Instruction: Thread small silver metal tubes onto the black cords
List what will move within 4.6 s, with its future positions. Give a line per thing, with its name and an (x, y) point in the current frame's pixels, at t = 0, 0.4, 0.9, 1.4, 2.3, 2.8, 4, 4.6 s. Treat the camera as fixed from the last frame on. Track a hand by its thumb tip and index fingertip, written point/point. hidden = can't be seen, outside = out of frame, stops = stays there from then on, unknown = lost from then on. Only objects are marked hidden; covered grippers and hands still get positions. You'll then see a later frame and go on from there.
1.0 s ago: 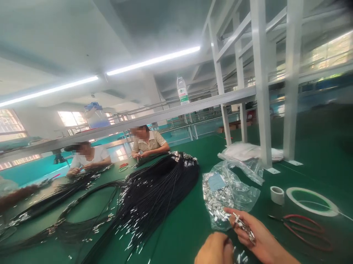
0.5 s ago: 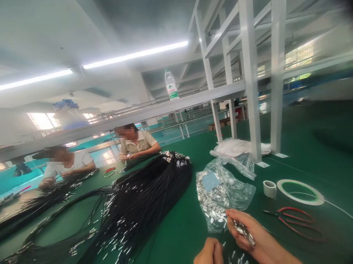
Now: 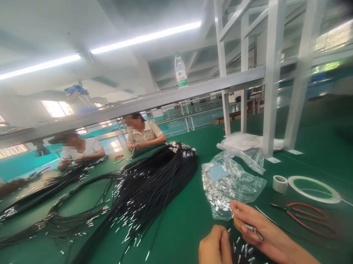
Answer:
handful of small silver metal tubes: (253, 230) (246, 227) (249, 236) (246, 228) (234, 213) (236, 213) (240, 219) (248, 228)
black cord: (228, 232) (227, 228) (225, 224) (222, 219) (211, 215) (211, 215) (221, 218) (219, 224)
left hand: (223, 229)/(230, 243) (221, 234)/(230, 244) (224, 231)/(233, 245) (218, 225)/(227, 235) (207, 218)/(214, 225) (207, 220)/(214, 226) (215, 226)/(222, 234) (217, 232)/(225, 238)
right hand: (233, 208)/(234, 213) (228, 219)/(234, 225) (228, 219)/(223, 215) (221, 209)/(222, 215) (221, 203)/(216, 203) (223, 200)/(217, 201) (222, 206)/(217, 213) (225, 216)/(221, 222)

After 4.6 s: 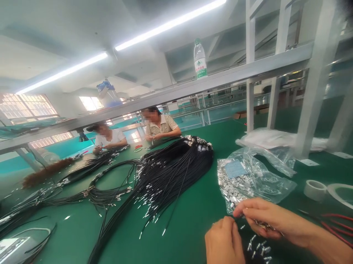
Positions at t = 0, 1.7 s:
left hand: (230, 224)/(238, 230) outside

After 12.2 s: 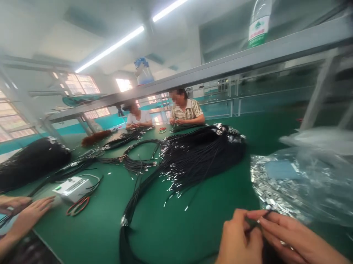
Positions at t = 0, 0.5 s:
handful of small silver metal tubes: (282, 243) (295, 226)
black cord: (258, 221) (251, 204)
left hand: (256, 231)/(261, 222) (247, 211)/(254, 221)
right hand: (260, 217)/(254, 224) (276, 205)/(270, 206)

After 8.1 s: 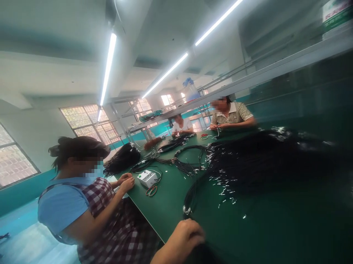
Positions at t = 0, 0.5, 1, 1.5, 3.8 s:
black cord: hidden hidden (352, 215) outside hidden
left hand: (204, 237)/(207, 243) outside (349, 220)/outside outside outside

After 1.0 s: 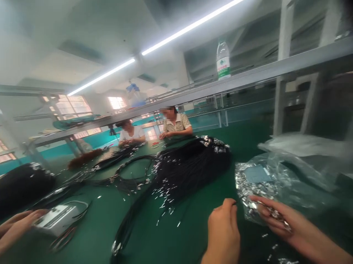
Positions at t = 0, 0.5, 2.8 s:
black cord: (236, 202) (243, 210) hidden
left hand: (234, 207)/(241, 206) (237, 213)/(245, 222) (242, 212)/(246, 217)

